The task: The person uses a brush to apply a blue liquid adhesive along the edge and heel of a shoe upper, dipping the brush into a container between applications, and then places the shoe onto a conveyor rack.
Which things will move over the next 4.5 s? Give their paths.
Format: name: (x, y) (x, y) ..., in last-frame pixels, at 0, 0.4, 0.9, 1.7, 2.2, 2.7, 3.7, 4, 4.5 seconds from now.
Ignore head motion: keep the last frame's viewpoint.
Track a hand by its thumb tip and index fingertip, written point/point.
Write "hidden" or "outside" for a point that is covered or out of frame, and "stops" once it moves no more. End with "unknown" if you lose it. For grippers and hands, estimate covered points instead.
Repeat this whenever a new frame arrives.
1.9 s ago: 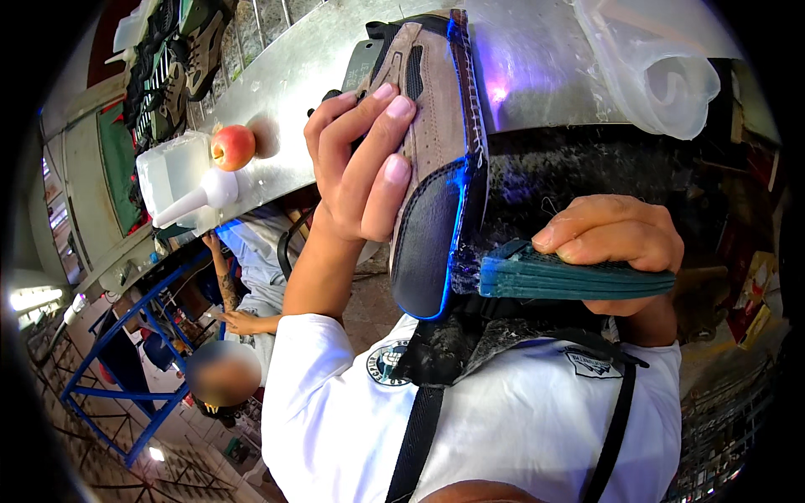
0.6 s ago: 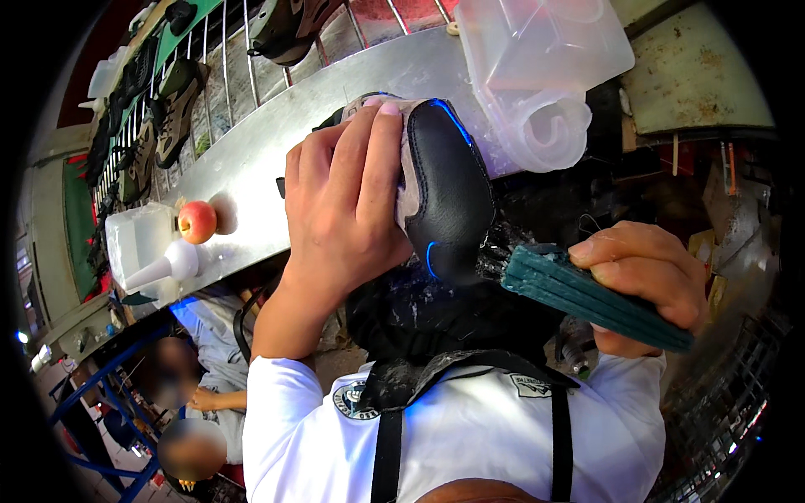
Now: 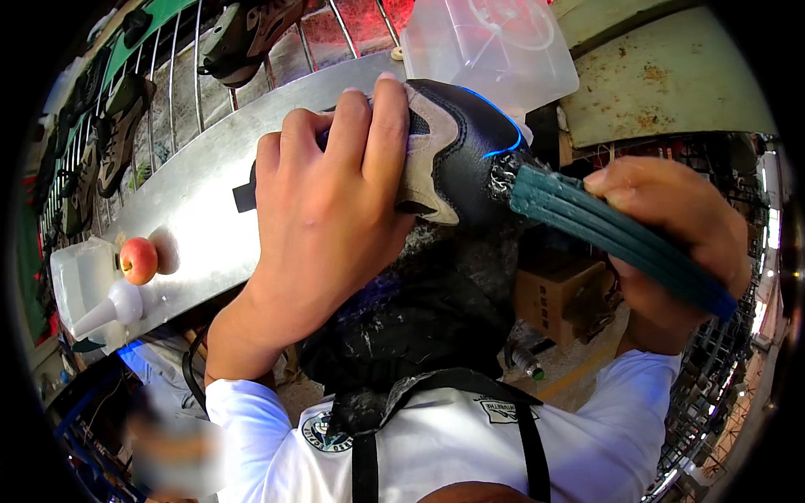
teal-handled glue brush: (610, 229) (627, 155) (588, 71) (473, 15) (364, 70) (355, 115) (374, 46) (356, 46) (346, 117)
tan and black shoe upper: (409, 153) (399, 137) (358, 130) (297, 82) (246, 97) (238, 117) stops
left hand: (379, 194)/(397, 83) (382, 178)/(386, 76) (339, 192)/(330, 82) (294, 154)/(278, 86) (259, 156)/(245, 98) (253, 147)/(241, 88) (248, 156)/(239, 96) stops
right hand: (601, 255)/(621, 195) (615, 181)/(599, 128) (587, 91)/(538, 48) (490, 35)/outside (367, 96)/(362, 47) (357, 131)/(352, 84) (371, 69)/(347, 43) (352, 64)/(334, 33) (349, 130)/(340, 82)

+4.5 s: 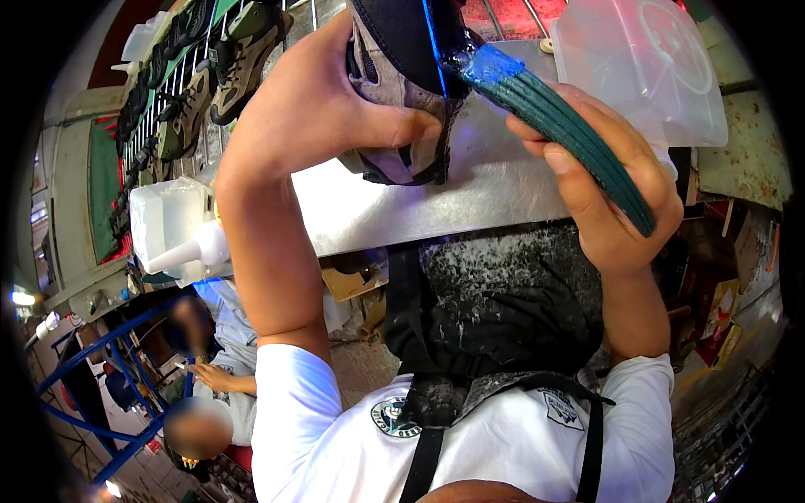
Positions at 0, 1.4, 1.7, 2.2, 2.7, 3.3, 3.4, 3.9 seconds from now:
teal-handled glue brush: (560, 126) (591, 123) (624, 193) (775, 275) (719, 213) (654, 201) (657, 200) (601, 160)
tan and black shoe upper: (405, 82) (419, 77) (464, 77) (564, 173) (381, 117) (305, 165) (306, 150) (473, 238)
left hand: (422, 129)/(407, 51) (432, 150)/(417, 62) (456, 168)/(434, 54) (509, 230)/(547, 108) (421, 209)/(363, 116) (351, 217)/(298, 159) (344, 214)/(280, 145) (422, 255)/(428, 114)
right hand: (561, 141)/(558, 84) (590, 152)/(580, 81) (634, 211)/(629, 164) unknown

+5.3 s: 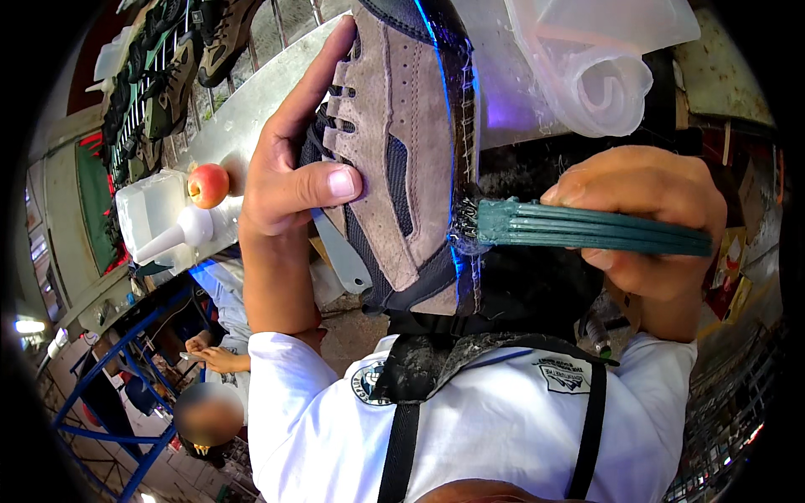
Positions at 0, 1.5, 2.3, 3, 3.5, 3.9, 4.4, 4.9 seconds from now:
teal-handled glue brush: (581, 229) (639, 244) (732, 127) (735, 133) (700, 110) (704, 156) (652, 108) (582, 87)
tan and black shoe upper: (396, 157) (402, 164) (423, 167) (416, 178) (404, 195) (407, 208) (382, 236) (378, 233)
left hand: (350, 176)/(342, 38) (333, 106)/(360, 56) (337, 165)/(386, 149) (350, 192)/(412, 195) (394, 221)/(447, 231) (412, 221)/(472, 236) (392, 236)/(465, 224) (235, 221)/(246, 162)
right hand: (589, 257)/(579, 200) (650, 272)/(641, 208) (685, 181)/(648, 104) (692, 145)/(649, 67) (683, 161)/(646, 91) (731, 197)/(725, 132) (672, 126)/(640, 87) (608, 123)/(579, 86)

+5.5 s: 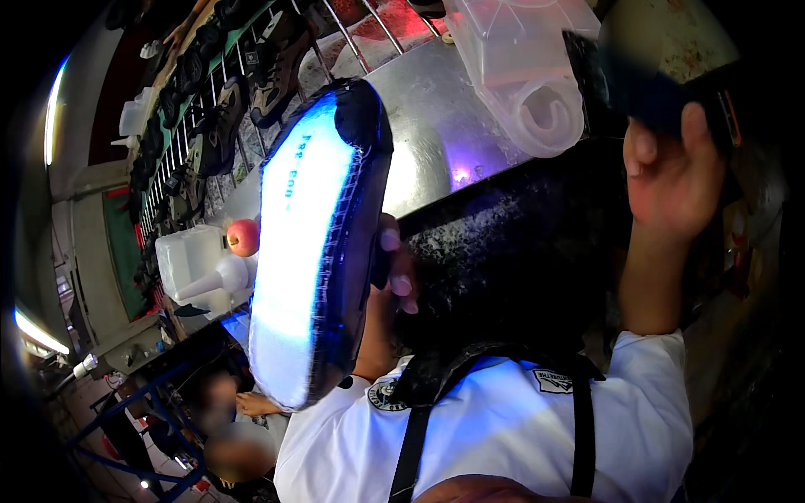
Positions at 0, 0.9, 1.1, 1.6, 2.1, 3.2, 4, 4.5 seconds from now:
teal-handled glue brush: (635, 91) (607, 175) (599, 191) (566, 188) (514, 182) outside outside (582, 0)
tan and black shoe upper: (321, 245) (343, 19) (351, 17) (358, 24) hidden outside stops
left hand: (394, 220)/(384, 181) (311, 8)/outside (331, 4)/outside (342, 13)/outside (368, 185)/(374, 151) (378, 172)/(382, 149) (378, 169)/(383, 150) (169, 135)/(154, 122)
right hand: (693, 105)/(661, 111) (628, 189)/(609, 165) (608, 208)/(607, 189) (574, 198)/(572, 175) (509, 189)/(512, 166) unknown

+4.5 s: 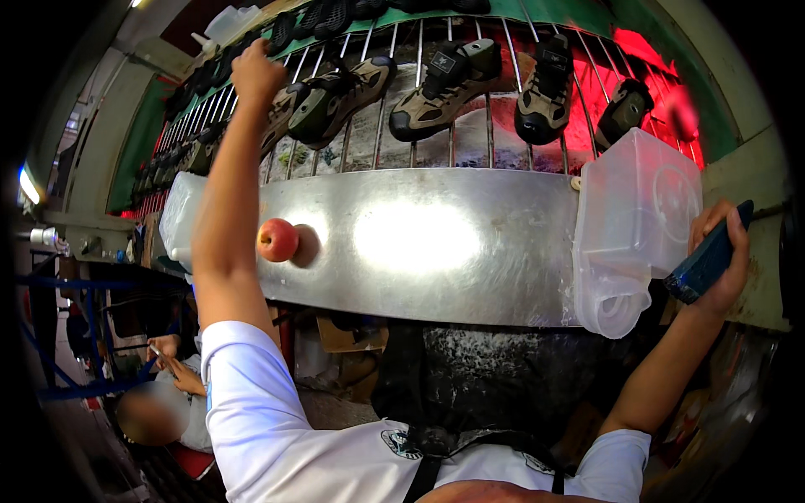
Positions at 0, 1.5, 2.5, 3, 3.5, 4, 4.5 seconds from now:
teal-handled glue brush: (707, 255) (628, 314) (631, 321) (560, 379) (502, 383) (524, 352) (539, 318)
tan and black shoe upper: hidden (457, 241) (423, 267) (445, 331) (442, 331) stops
left hand: (269, 67)/(264, 43) (471, 315)/(415, 177) (457, 314)/(451, 227) (438, 350)/(418, 352) (441, 359)/(395, 369) (435, 369)/(394, 372) (442, 382)/(406, 375)
right hand: (734, 210)/(712, 229) (627, 318)/(632, 301) (634, 326)/(633, 310) (595, 366)/(575, 352) (511, 400)/(502, 366) (518, 354)/(525, 334) (531, 324)/(537, 303)

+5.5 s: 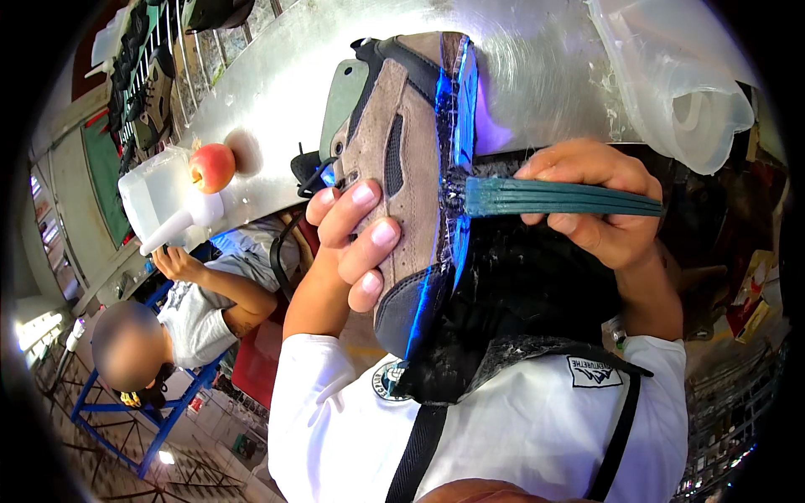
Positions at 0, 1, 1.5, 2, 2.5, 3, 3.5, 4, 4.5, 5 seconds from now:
teal-handled glue brush: (553, 197) (568, 368) (610, 319) (669, 272) (645, 396) (686, 438) hidden hidden hidden hidden
tan and black shoe upper: (405, 191) (424, 211) (456, 236) (471, 243) (479, 243) (547, 198) (562, 187) (579, 175) (629, 131) (623, 85)
left hand: (427, 252)/(366, 277) (436, 221)/(407, 260) (449, 195)/(415, 213) (464, 203)/(440, 219) (474, 192)/(467, 182) (539, 150)/(575, 94) (555, 160)/(575, 66) (558, 144)/(606, 55) (566, 102)/(639, 4) (571, 103)/outside
right hand: (553, 217)/(548, 180) (556, 378)/(572, 336) (600, 354)/(607, 294) (680, 309)/(669, 241) (637, 409)/(654, 364) (657, 455)/(712, 412) unknown

